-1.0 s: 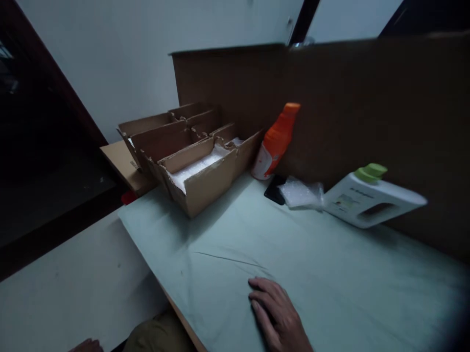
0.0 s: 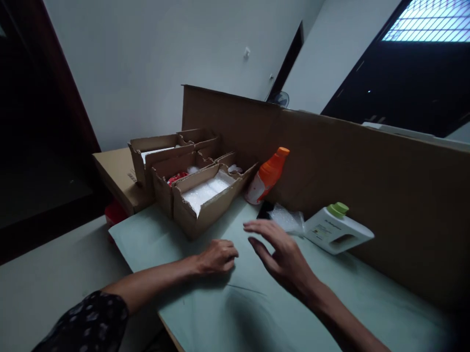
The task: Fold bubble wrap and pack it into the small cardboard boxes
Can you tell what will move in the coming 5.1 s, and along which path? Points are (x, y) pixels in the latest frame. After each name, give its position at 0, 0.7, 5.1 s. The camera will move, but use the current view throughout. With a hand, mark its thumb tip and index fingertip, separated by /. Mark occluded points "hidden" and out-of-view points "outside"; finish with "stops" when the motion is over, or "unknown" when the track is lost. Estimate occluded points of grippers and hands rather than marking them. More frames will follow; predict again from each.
bubble wrap sheet: (207, 192) (204, 194) (249, 272)
left hand: (230, 261)/(235, 261) (236, 260)/(240, 261) (227, 243)/(234, 233)
right hand: (251, 237)/(241, 231) (196, 204)/(197, 199) unknown

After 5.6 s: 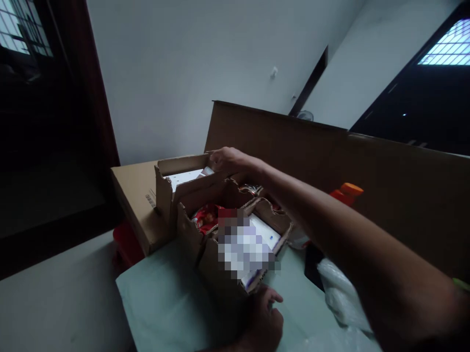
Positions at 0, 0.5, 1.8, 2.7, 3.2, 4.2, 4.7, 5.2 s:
bubble wrap sheet: outside outside outside outside outside outside (379, 278) (376, 284)
rolled bubble wrap piece: hidden hidden hidden (297, 305) (306, 311) (360, 322) stops
small bubble wrap piece: (209, 169) (216, 164) hidden (323, 251) (323, 251) (323, 251) hidden hidden
left hand: (271, 320)/(280, 303) (270, 314)/(279, 303) (274, 316)/(280, 305) (270, 312)/(272, 296) (301, 316)/(292, 296) outside (390, 263)/(382, 249) (379, 337)/(383, 303)
right hand: (216, 168)/(213, 164) (224, 162)/(224, 159) unknown

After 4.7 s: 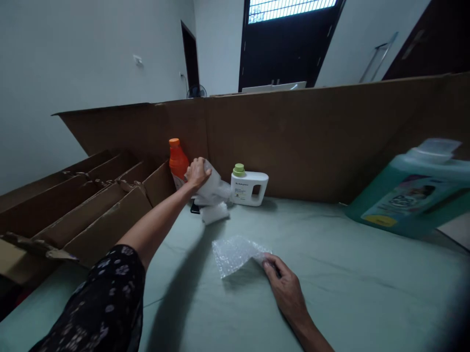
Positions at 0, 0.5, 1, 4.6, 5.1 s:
small cardboard box with white and purple packs: (95, 230) (95, 230) (103, 226) (210, 252) (210, 252)
bubble wrap sheet: (239, 255) (234, 254) (197, 161) hidden (202, 327)
bubble wrap sheet: (209, 183) (198, 188) stops
left hand: (208, 171)/(204, 166) (191, 214)/(189, 196) (87, 237)/(89, 232) (160, 332)/(138, 246) (167, 310)/(171, 273)
right hand: (264, 262)/(260, 257) (260, 254)/(258, 249) (216, 177)/(214, 170) unknown

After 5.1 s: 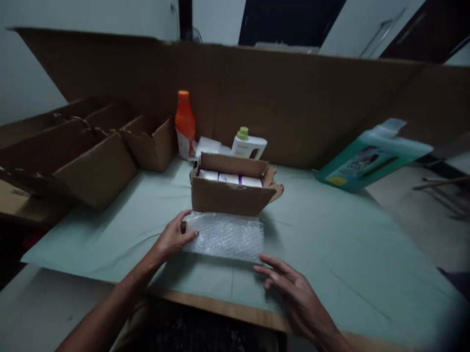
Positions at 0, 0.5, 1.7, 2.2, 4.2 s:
bubble wrap sheet: (224, 237) (225, 243) (222, 265) (222, 264) (247, 184)
left hand: (196, 231)/(191, 211) (214, 264)/(214, 236) (196, 246)/(199, 228) (191, 250)/(190, 241) (213, 167)/(211, 169)
right hand: (272, 270)/(261, 257) (218, 262)/(210, 240) (246, 250)/(241, 237) (252, 257)/(252, 247) (286, 163)/(278, 172)

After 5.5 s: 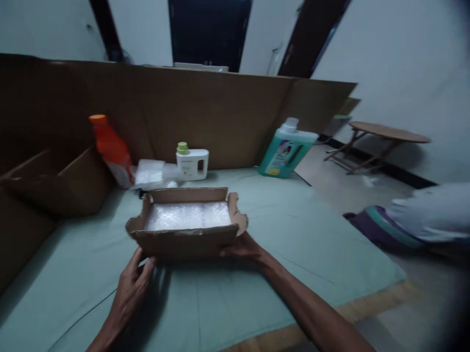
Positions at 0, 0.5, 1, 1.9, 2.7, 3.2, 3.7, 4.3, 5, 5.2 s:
small cardboard box with white and purple packs: (187, 228) (320, 201) (310, 182) stops
small cardboard box with red snack packets: (66, 183) (66, 183) (66, 183) (72, 175) (74, 285) (139, 244) (163, 225) (187, 206) stops
bubble wrap sheet: (150, 172) (150, 172) (150, 172) (150, 172) (150, 172) (150, 172) (150, 172) (153, 162) (149, 168) (149, 148)
left hand: (157, 251)/(154, 238) (226, 243)/(225, 223) (224, 249)/(231, 237) (69, 176)/(69, 172) outside (103, 295)/(103, 272) (139, 244)/(147, 225) (144, 240)/(152, 231) stops

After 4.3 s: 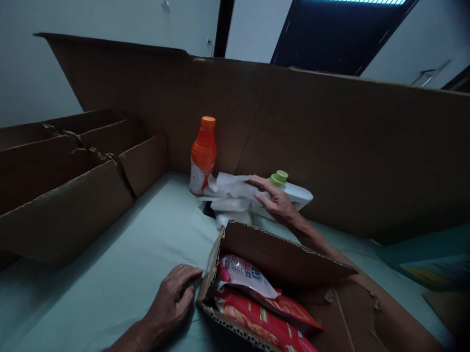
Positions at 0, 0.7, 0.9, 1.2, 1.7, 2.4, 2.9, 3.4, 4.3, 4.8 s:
small cardboard box with red snack packets: (283, 298) (283, 298) (283, 298) (272, 293) (274, 312) (276, 278) stops
bubble wrap sheet: (235, 186) (224, 189) (239, 169) (354, 215) outside outside outside outside outside outside
left hand: (191, 285)/(204, 277) (192, 283)/(204, 279) (191, 284)/(204, 277) (190, 287)/(201, 277) (193, 310)/(202, 275) (203, 303)/(200, 262) outside outside outside outside
right hand: (253, 196)/(243, 184) (241, 205)/(228, 197) (256, 185)/(251, 169) (393, 255)/(392, 232) outside outside/(362, 338) outside outside outside outside

